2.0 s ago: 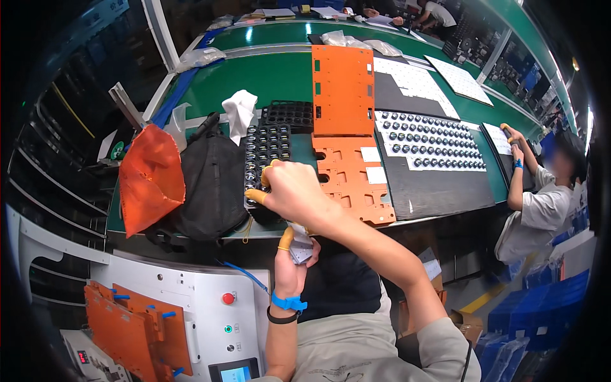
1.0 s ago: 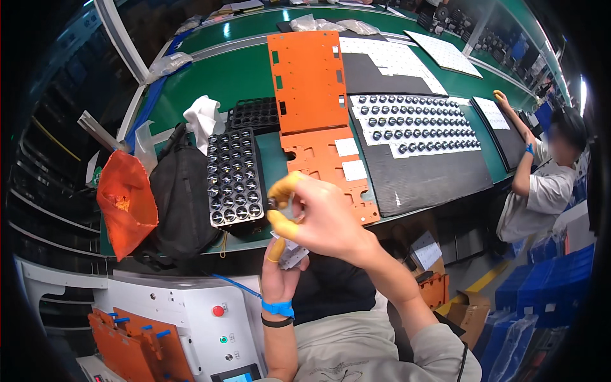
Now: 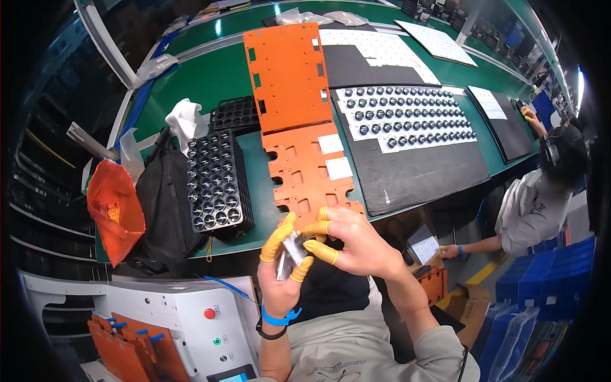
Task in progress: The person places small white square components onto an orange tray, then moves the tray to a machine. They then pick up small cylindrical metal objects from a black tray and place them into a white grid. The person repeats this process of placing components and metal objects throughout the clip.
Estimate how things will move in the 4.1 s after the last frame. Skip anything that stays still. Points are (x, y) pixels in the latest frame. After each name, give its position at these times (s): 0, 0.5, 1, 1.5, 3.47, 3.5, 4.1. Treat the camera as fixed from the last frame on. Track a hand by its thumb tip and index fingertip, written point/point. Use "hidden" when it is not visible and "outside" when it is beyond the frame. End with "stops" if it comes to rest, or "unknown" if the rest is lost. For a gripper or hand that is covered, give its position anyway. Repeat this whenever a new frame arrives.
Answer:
white square plate: (295, 249) (302, 253) (302, 248) (333, 239) (346, 195) stops
stack of white square plates: (284, 265) (290, 269) (292, 265) (320, 262) (267, 275) stops
small black cylindrical lens: (303, 242) (309, 245) (311, 242) (338, 233) hidden hidden hidden
left hand: (313, 258)/(287, 225) (320, 261)/(295, 233) (320, 257)/(294, 226) (330, 245)/(334, 223) (253, 257)/(270, 248) (252, 256)/(269, 248) (247, 267)/(256, 242)
right hand: (311, 249)/(305, 233) (315, 253)/(311, 236) (318, 252)/(315, 228) (342, 235)/(344, 215) (197, 202)/(206, 189) (199, 203)/(207, 190) (286, 262)/(274, 249)

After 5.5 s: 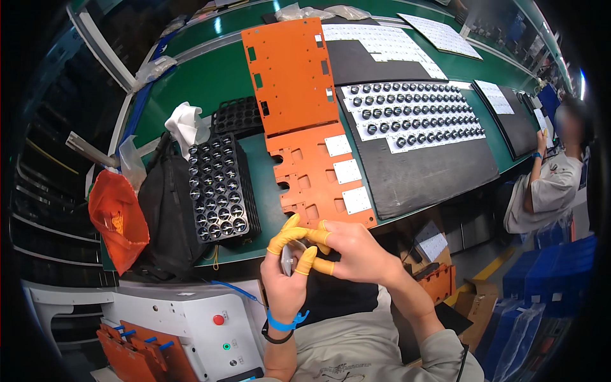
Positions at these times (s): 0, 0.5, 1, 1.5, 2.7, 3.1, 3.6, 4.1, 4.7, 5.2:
white square plate: (295, 247) (322, 232) (311, 235) (290, 221) (296, 214) stops
white square plate: hidden hidden hidden hidden hidden hidden hidden (292, 293) (275, 284) (283, 281)
stack of white square plates: (287, 261) (302, 263) (290, 257) (273, 251) hidden hidden (276, 292) (286, 304) (264, 294) (276, 297)
left hand: (313, 248)/(301, 229) (310, 243)/(309, 219) (298, 243)/(303, 234) (280, 229)/(274, 225) (286, 223)/(282, 227) (281, 243)/(276, 236) (266, 288)/(281, 273) (277, 290)/(299, 273) (269, 296)/(275, 262) (292, 296)/(271, 260)
right hand: (315, 260)/(304, 234) (314, 243)/(315, 224) (309, 245)/(306, 222) (322, 232)/(320, 211) (317, 241)/(316, 224) (320, 240)/(315, 225) (227, 219)/(229, 198) (202, 196)/(211, 181) (291, 284)/(280, 265) (299, 285)/(288, 266)

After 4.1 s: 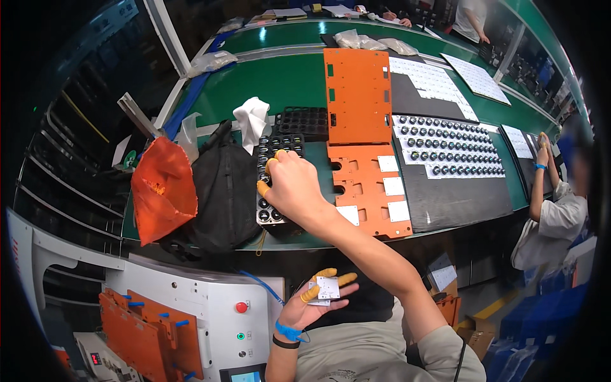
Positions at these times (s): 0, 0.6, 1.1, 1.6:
white square plate: (327, 287) (322, 273) (331, 270) (331, 270)
stack of white square plates: (320, 298) (310, 281) (322, 284) (317, 281)
left hand: (315, 283)/(336, 270) (317, 282)/(322, 255) (339, 283)/(321, 252) (345, 281)/(327, 257)
right hand: (263, 184)/(275, 172) (341, 271)/(336, 253) (344, 276)/(339, 256) (345, 279)/(337, 258)

